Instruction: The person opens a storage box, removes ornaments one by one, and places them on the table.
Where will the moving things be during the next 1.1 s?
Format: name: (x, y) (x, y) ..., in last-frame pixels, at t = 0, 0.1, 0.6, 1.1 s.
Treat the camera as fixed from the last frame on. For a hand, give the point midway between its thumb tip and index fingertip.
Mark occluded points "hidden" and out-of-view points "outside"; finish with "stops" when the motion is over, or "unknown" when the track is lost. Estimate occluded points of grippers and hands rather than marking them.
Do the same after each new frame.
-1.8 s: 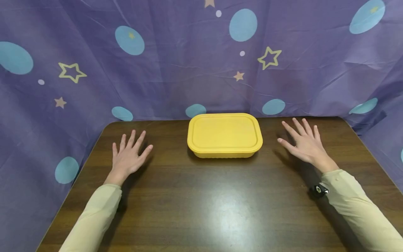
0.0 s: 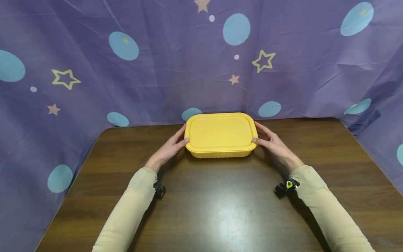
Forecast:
yellow box lid: (221, 132) (221, 131) (220, 124) (213, 123)
left hand: (183, 131) (183, 130) (181, 125) (171, 127)
right hand: (249, 131) (249, 130) (249, 123) (242, 121)

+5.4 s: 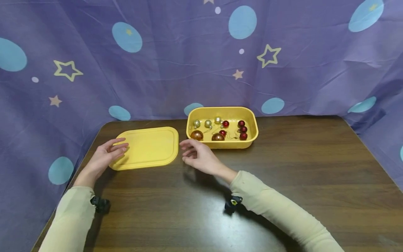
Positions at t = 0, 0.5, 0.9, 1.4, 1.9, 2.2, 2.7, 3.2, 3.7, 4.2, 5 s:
large copper ball ornament: (196, 136) (196, 136) (196, 136) (196, 136) (196, 136) (196, 136) (196, 136) (196, 134) (200, 130) (210, 127) (231, 125)
left hand: (122, 144) (133, 142) (147, 138) (175, 130) (189, 125) stops
right hand: (177, 152) (185, 139) (194, 133) (203, 131) (205, 130) (201, 130) (193, 134) (193, 134) (198, 129) (207, 126) (228, 125)

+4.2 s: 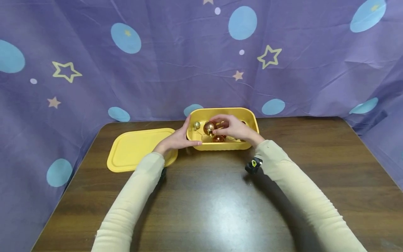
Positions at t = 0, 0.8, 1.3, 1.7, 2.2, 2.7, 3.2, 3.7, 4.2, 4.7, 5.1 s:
large copper ball ornament: (210, 128) (231, 127) (245, 127) (259, 127) (266, 135) (262, 141) (260, 143) stops
right hand: (206, 127) (228, 127) (243, 126) (257, 127) (265, 135) (260, 139) (258, 141) (261, 135) (253, 131) (241, 132) (236, 130)

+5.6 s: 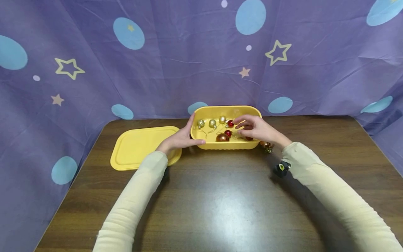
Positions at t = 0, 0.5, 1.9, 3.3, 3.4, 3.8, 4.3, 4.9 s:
small shiny red ornament: (228, 133) (228, 133) (231, 128) (256, 122) (260, 123) (269, 124) (283, 129) (283, 135)
right hand: (232, 128) (226, 130) (224, 126) (249, 122) (253, 123) (262, 123) (276, 129) (277, 135)

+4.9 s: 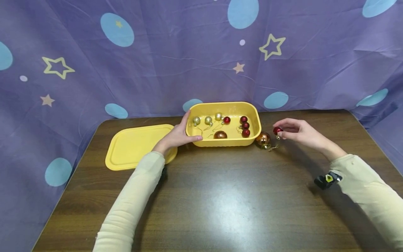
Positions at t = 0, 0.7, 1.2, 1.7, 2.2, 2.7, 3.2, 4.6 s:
small shiny red ornament: (278, 131) (273, 137) stops
matte dark red ornament: (246, 125) (246, 125) (246, 125) (246, 125) (246, 125) (246, 125) hidden (232, 129)
right hand: (272, 131) (268, 137) (269, 139) (271, 134) (263, 125) (252, 124) (239, 122) (224, 131)

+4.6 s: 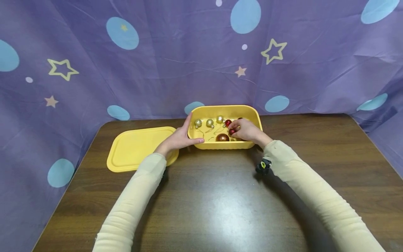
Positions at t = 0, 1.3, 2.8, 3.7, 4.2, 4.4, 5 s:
matte dark red ornament: (233, 132) (253, 117) (285, 127) (283, 141) (283, 143) stops
right hand: (226, 133) (248, 114) (278, 124) (277, 142) (277, 143) (276, 143) (277, 135)

